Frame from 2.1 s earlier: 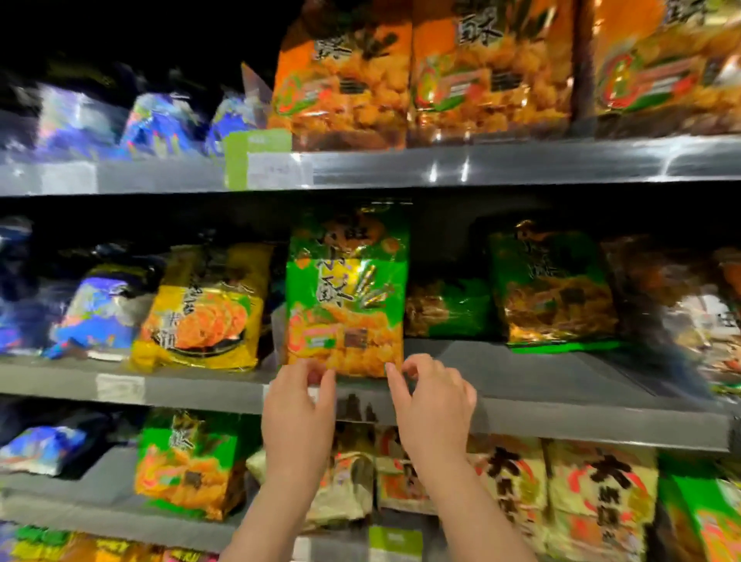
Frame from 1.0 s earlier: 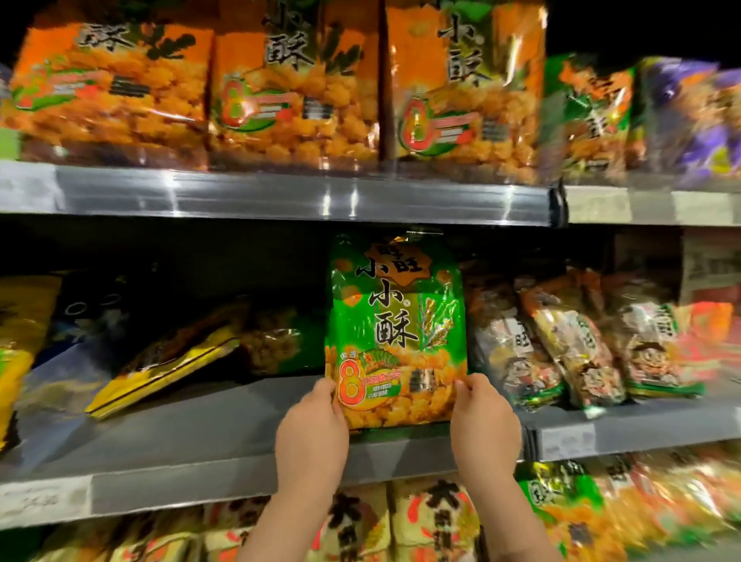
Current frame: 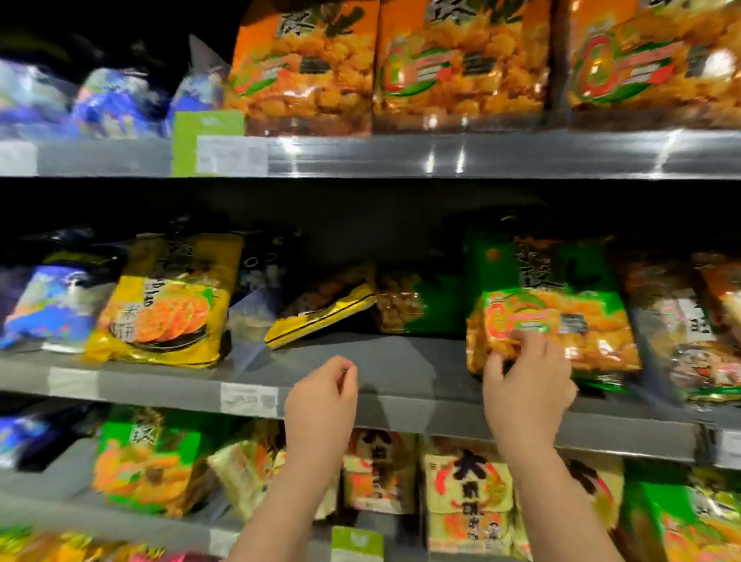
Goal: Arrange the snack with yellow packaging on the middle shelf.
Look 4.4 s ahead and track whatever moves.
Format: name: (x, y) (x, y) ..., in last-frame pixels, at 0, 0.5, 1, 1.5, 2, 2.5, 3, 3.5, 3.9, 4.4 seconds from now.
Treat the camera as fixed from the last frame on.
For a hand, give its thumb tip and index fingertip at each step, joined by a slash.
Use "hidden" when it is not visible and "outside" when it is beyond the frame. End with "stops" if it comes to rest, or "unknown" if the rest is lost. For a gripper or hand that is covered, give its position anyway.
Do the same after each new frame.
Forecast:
pale yellow rice cracker pack: (289, 475) (289, 475) (289, 475) (296, 471) (298, 472) (289, 513) (298, 509) (274, 495) (291, 512) outside
left hand: (350, 362)/(356, 370) (282, 384)/(287, 393) (243, 483)/(227, 465) (251, 489)/(220, 463) (260, 509)/(224, 492) outside/(283, 546) outside/(289, 540) (245, 538)/(250, 506) (261, 559)/(267, 525) outside
right hand: (500, 354)/(517, 337) (382, 374)/(385, 366) (302, 478)/(333, 468) (294, 480)/(353, 503) (307, 512)/(332, 501) outside/(298, 550) (340, 560)/(347, 529) (358, 477)/(361, 459) (347, 484)/(337, 478) outside/(367, 553)

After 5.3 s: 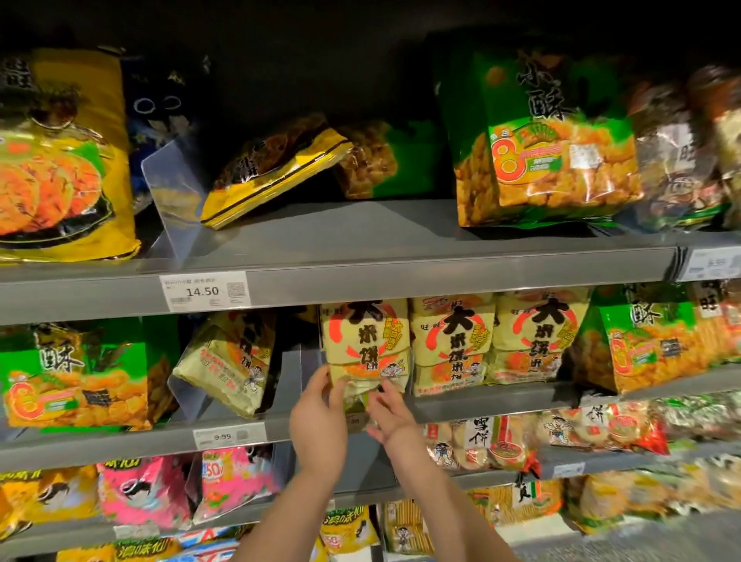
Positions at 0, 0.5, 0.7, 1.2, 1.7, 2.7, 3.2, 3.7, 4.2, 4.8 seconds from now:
pale yellow rice cracker pack: (229, 362) (229, 362) (229, 362) (229, 362) (229, 362) (233, 388) (285, 466) (408, 423) (377, 367) (381, 372)
left hand: (339, 379)/(334, 362) (350, 385)/(345, 348) (346, 373)/(345, 337) (347, 386)/(350, 359) (234, 405)/(211, 411) (206, 425)/(205, 412) outside (401, 551)/(384, 522) (357, 428)/(335, 413) (375, 434)/(355, 429)
right hand: (366, 401)/(373, 382) (365, 412)/(366, 376) (365, 417)/(370, 379) (378, 419)/(374, 382) (276, 392)/(272, 380) (247, 391)/(265, 400) (315, 511)/(325, 478) (438, 473)/(456, 429) (405, 385)/(424, 350) (401, 405)/(409, 378)

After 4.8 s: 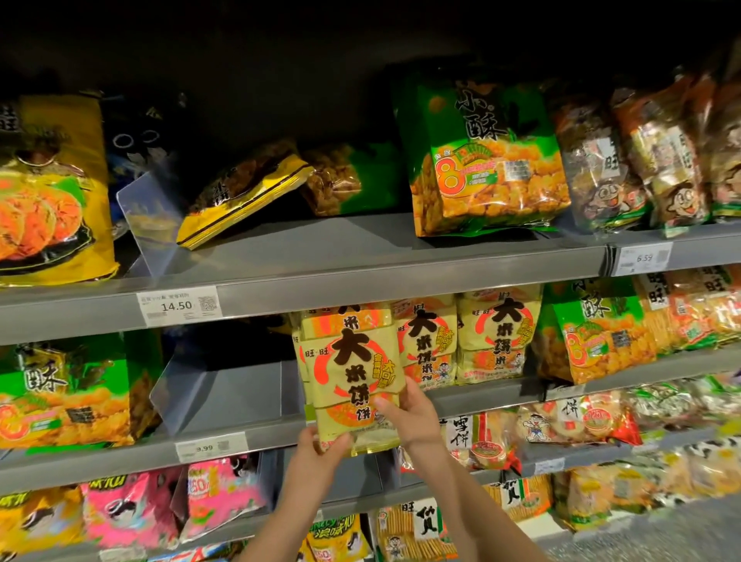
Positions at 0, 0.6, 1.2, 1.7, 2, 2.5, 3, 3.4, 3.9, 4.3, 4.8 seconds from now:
pale yellow rice cracker pack: (353, 377) (346, 360) (351, 368) (436, 387) (429, 349) (426, 347) (425, 344) (430, 343) (424, 341) stops
left hand: (347, 434)/(330, 432) (336, 401)/(319, 391) (336, 427)/(322, 405) (415, 456)/(389, 425) (415, 398)/(400, 421) (412, 395)/(418, 391) (411, 393)/(423, 400) (430, 417)/(411, 374) (392, 393)/(404, 345) (392, 389)/(403, 335) (389, 407)/(398, 347)
right hand: (370, 404)/(378, 379) (362, 375)/(367, 350) (368, 385)/(370, 367) (452, 427)/(450, 408) (454, 357)/(454, 345) (436, 365)/(452, 382) (429, 350)/(459, 353) (413, 368)/(470, 345) (404, 374)/(448, 335) (400, 393)/(437, 347) (436, 402)/(440, 354)

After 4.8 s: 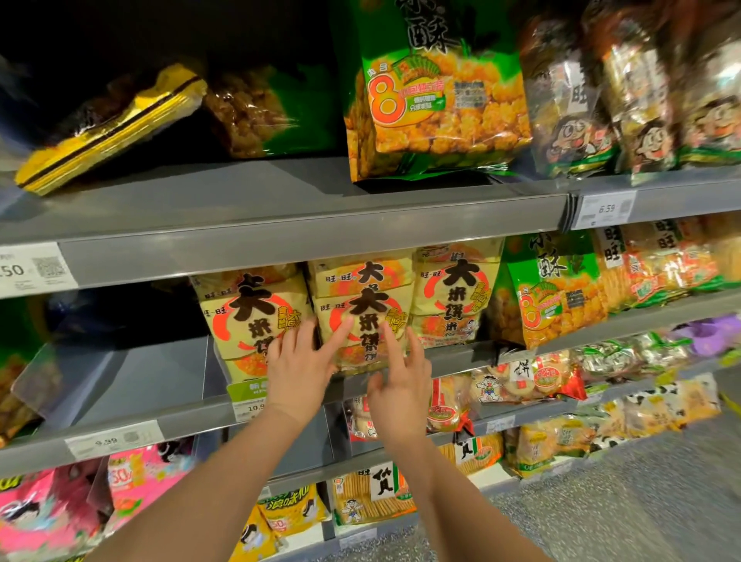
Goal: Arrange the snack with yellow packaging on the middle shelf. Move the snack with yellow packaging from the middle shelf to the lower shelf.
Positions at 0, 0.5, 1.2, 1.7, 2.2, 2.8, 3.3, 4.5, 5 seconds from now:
yellow seaweed rice cracker bag: (112, 127) (112, 127) (112, 127) (112, 127) (104, 105) (79, 116) (72, 140) (102, 500) (134, 378)
left hand: (329, 382)/(338, 315) (334, 388)/(326, 319) (12, 343)/(65, 349) outside outside outside/(5, 235) outside/(33, 205) outside (107, 460)/(27, 415)
right hand: (379, 375)/(383, 322) (376, 369)/(393, 315) (136, 339)/(122, 353) (5, 124)/(21, 157) (8, 159)/(65, 119) outside/(58, 121) outside/(29, 158) outside/(188, 514) (151, 403)/(211, 364)

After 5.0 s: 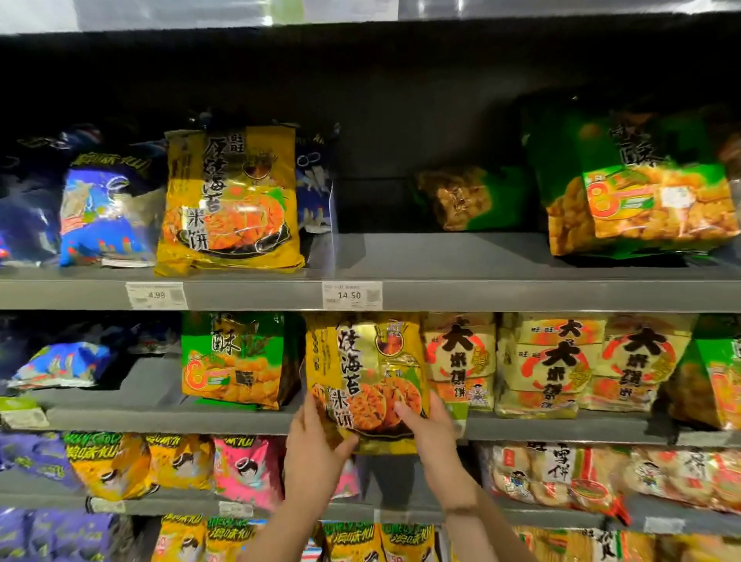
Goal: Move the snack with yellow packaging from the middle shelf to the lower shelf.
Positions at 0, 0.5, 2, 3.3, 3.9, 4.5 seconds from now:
yellow seaweed rice cracker bag: (368, 380) (355, 362) (371, 348) stops
green snack bag: (234, 359) (234, 359) (234, 359) (234, 368) (268, 465) (575, 414)
left hand: (358, 435)/(312, 391) (362, 406)/(347, 370) (352, 409)/(354, 401) (179, 397)/(174, 406) (194, 544)/(208, 533) (423, 535)/outside
right hand: (394, 399)/(421, 381) (379, 361)/(392, 353) (364, 399)/(362, 385) (285, 381)/(273, 390) (373, 501)/(361, 514) outside/(740, 540)

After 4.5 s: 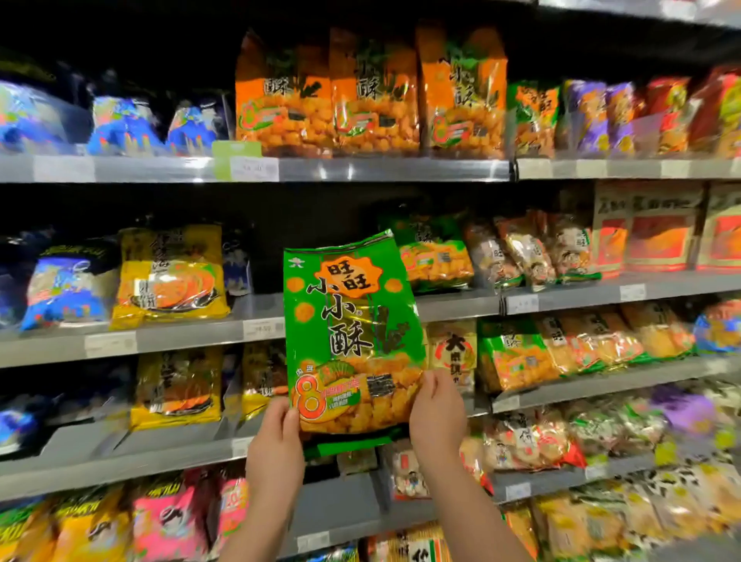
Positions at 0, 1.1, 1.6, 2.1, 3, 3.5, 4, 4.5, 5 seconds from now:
green snack bag: (353, 342) (360, 252) stops
yellow seaweed rice cracker bag: (171, 276) (171, 276) (171, 276) (171, 276) (171, 276) (170, 277) (181, 280) (193, 279) (199, 419)
left hand: (293, 407)/(302, 422) (330, 289)/(320, 300) (332, 299)/(321, 310) (327, 290)/(323, 296) (265, 306)/(266, 312) (138, 304)/(95, 302) (130, 305)/(101, 307) (140, 316)/(118, 308) (122, 417)/(98, 414)
right hand: (434, 371)/(420, 383) (406, 283)/(402, 285) (405, 276)/(403, 278) (396, 285)/(404, 283) (340, 298)/(342, 306) (204, 300)/(213, 290) (173, 277)/(209, 284) (200, 281)/(216, 275) (228, 430)/(239, 410)

